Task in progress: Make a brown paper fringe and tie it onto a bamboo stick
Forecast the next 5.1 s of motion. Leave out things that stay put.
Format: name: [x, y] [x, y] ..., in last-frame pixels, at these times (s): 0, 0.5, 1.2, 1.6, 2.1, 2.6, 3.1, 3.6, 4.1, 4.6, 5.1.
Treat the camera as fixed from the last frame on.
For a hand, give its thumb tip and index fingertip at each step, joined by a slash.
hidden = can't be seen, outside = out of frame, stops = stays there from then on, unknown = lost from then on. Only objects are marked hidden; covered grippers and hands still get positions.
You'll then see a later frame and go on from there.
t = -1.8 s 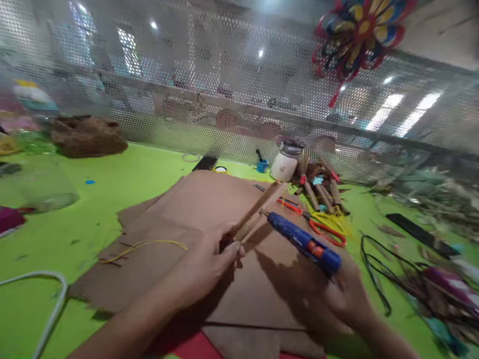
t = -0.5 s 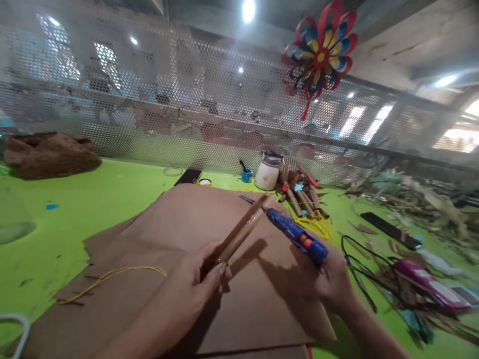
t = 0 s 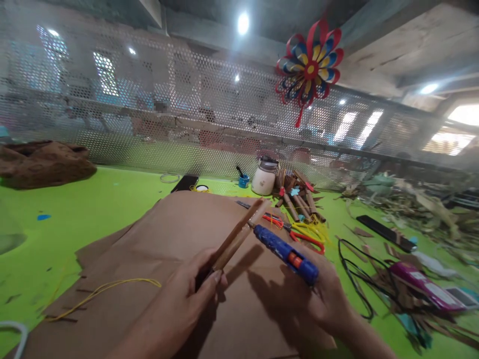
blue hot glue gun: [287, 255] [293, 246] [290, 250] [297, 241] [306, 230] [310, 230] [309, 230] [311, 229] stops
left hand: [225, 272]/[230, 266] [227, 273]/[230, 259] [228, 271]/[230, 254] [229, 272]/[231, 255] [230, 273]/[230, 257] [227, 274]/[228, 256] [226, 273]/[227, 257] [222, 275]/[225, 263] stops
right hand: [286, 271]/[282, 257] [291, 262]/[287, 251] [289, 266]/[282, 255] [295, 258]/[292, 257] [300, 246]/[293, 238] [306, 246]/[302, 244] [306, 245]/[302, 242] [306, 245]/[301, 240] [305, 246]/[300, 242] [306, 243]/[299, 243] [308, 243]/[300, 247]

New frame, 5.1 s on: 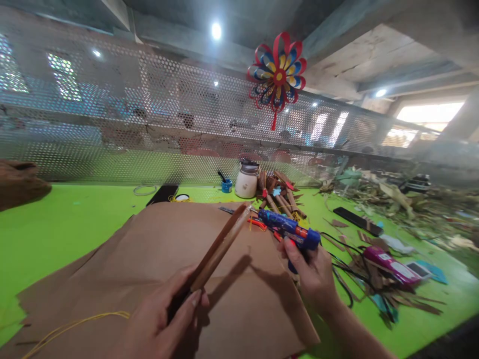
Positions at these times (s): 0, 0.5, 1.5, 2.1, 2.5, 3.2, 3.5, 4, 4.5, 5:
blue hot glue gun: [291, 229] [289, 226] [289, 235] [287, 240] [280, 247] [270, 263] [285, 231] [270, 249] [256, 227] [262, 240]
folded brown paper bundle with yellow string: [210, 262] [210, 263] [210, 266] [209, 268] [209, 268] [207, 271] [210, 270] [198, 269] [185, 283] [201, 295]
right hand: [287, 245]/[282, 250] [286, 241]/[278, 242] [284, 250]/[276, 252] [281, 258]/[276, 262] [276, 266]/[272, 266] [271, 280]/[269, 278] [281, 249]/[278, 254] [269, 270]/[269, 271] [262, 234]/[261, 225] [262, 265]/[248, 252]

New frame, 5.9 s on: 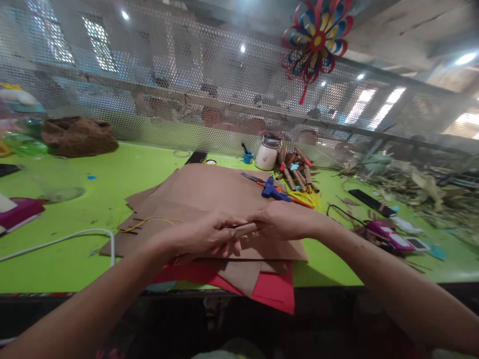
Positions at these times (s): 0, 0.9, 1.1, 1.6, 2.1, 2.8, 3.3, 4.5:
folded brown paper bundle with yellow string: [235, 232] [233, 236] [233, 236] [239, 231] [238, 231] [236, 223] [232, 220] [220, 198]
left hand: [247, 233]/[253, 239] [241, 236]/[251, 241] [247, 238]/[248, 241] [241, 235]/[235, 242] [237, 235]/[233, 238] [230, 229]/[229, 232] [228, 223]/[226, 225] [217, 196]/[230, 176]
right hand: [260, 232]/[255, 230] [259, 231]/[251, 234] [258, 230]/[250, 234] [265, 228]/[265, 231] [277, 228]/[277, 228] [281, 218]/[280, 217] [278, 215]/[276, 205] [251, 213]/[246, 202]

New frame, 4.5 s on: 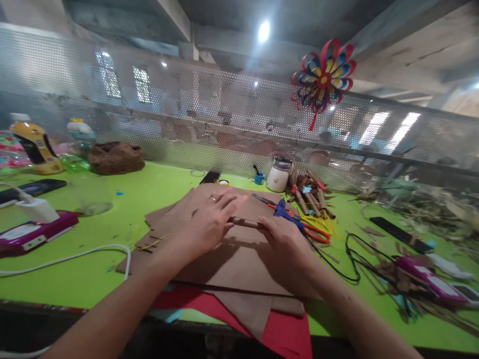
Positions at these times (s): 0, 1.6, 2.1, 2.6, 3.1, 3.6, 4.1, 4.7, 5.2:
folded brown paper bundle with yellow string: [234, 220] [242, 203] [226, 209] [227, 218] [231, 223] [231, 214] [235, 215] [244, 212] [243, 222]
left hand: [232, 219]/[245, 200] [243, 195]/[244, 199] [223, 192]/[221, 196] [230, 201]/[224, 205] [229, 206]/[224, 210] [230, 202]/[229, 204] [237, 201]/[232, 204] [232, 201]/[231, 207] [240, 232]/[244, 227]
right hand: [265, 238]/[259, 226] [242, 213]/[247, 199] [251, 257]/[250, 248] [282, 270]/[292, 279] [256, 219]/[265, 230] [258, 217]/[268, 230] [238, 234]/[239, 218] [250, 232]/[253, 239] [264, 231]/[260, 233]

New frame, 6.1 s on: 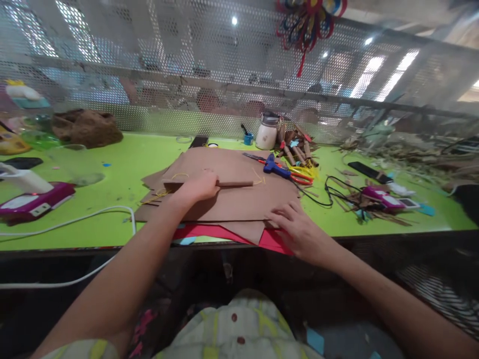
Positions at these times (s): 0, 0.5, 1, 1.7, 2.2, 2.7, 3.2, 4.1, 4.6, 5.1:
stack of brown paper sheets: [222, 191] [220, 177] [218, 177] [223, 182] [222, 178] [221, 176] [219, 173] [213, 176] [214, 184] [214, 184]
red paper sheets: [263, 239] [263, 239] [263, 239] [275, 224] [272, 194] [260, 191] [261, 186] [249, 210] [261, 239] [261, 239]
small brown paper piece: hidden hidden hidden hidden [260, 211] [263, 215] [259, 214] [277, 209] [275, 207] [239, 202]
left hand: [220, 188]/[218, 189] [241, 223]/[250, 199] unknown
right hand: [278, 230]/[265, 220] [283, 202]/[279, 203] [295, 205]/[288, 202] [297, 223]/[287, 222] [294, 204]/[290, 201] [282, 209]/[278, 213] [283, 188]/[277, 186] [308, 228]/[296, 228] [279, 198]/[279, 201] [243, 216]/[244, 220]

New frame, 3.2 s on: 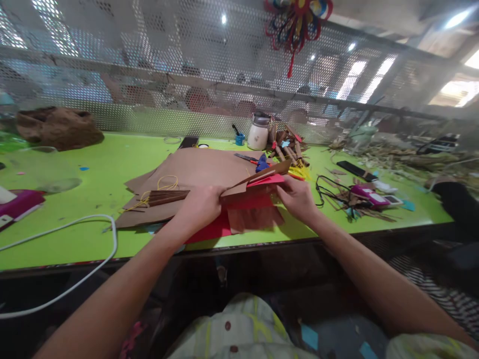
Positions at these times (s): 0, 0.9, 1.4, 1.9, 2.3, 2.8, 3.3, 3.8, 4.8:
folded brown paper bundle with yellow string: [187, 194] [187, 194] [195, 188] [201, 183] [206, 179] [209, 181] [205, 187] [207, 185] [206, 192]
stack of brown paper sheets: [210, 177] [204, 182] [205, 190] stops
red paper sheets: [254, 189] [242, 215] [255, 245] stops
small brown paper piece: [253, 218] [271, 214] [268, 211] [232, 207] [224, 210] [215, 208] [220, 204] [217, 207] [217, 209]
left hand: [219, 201]/[225, 203] [226, 208]/[228, 211] unknown
right hand: [276, 191]/[270, 190] [302, 232]/[291, 232] [272, 201]/[273, 205] [236, 222]/[237, 225] [233, 219]/[227, 222] [223, 212]/[223, 216] [230, 208]/[232, 212] [227, 211]/[229, 215] [227, 214]/[229, 218]

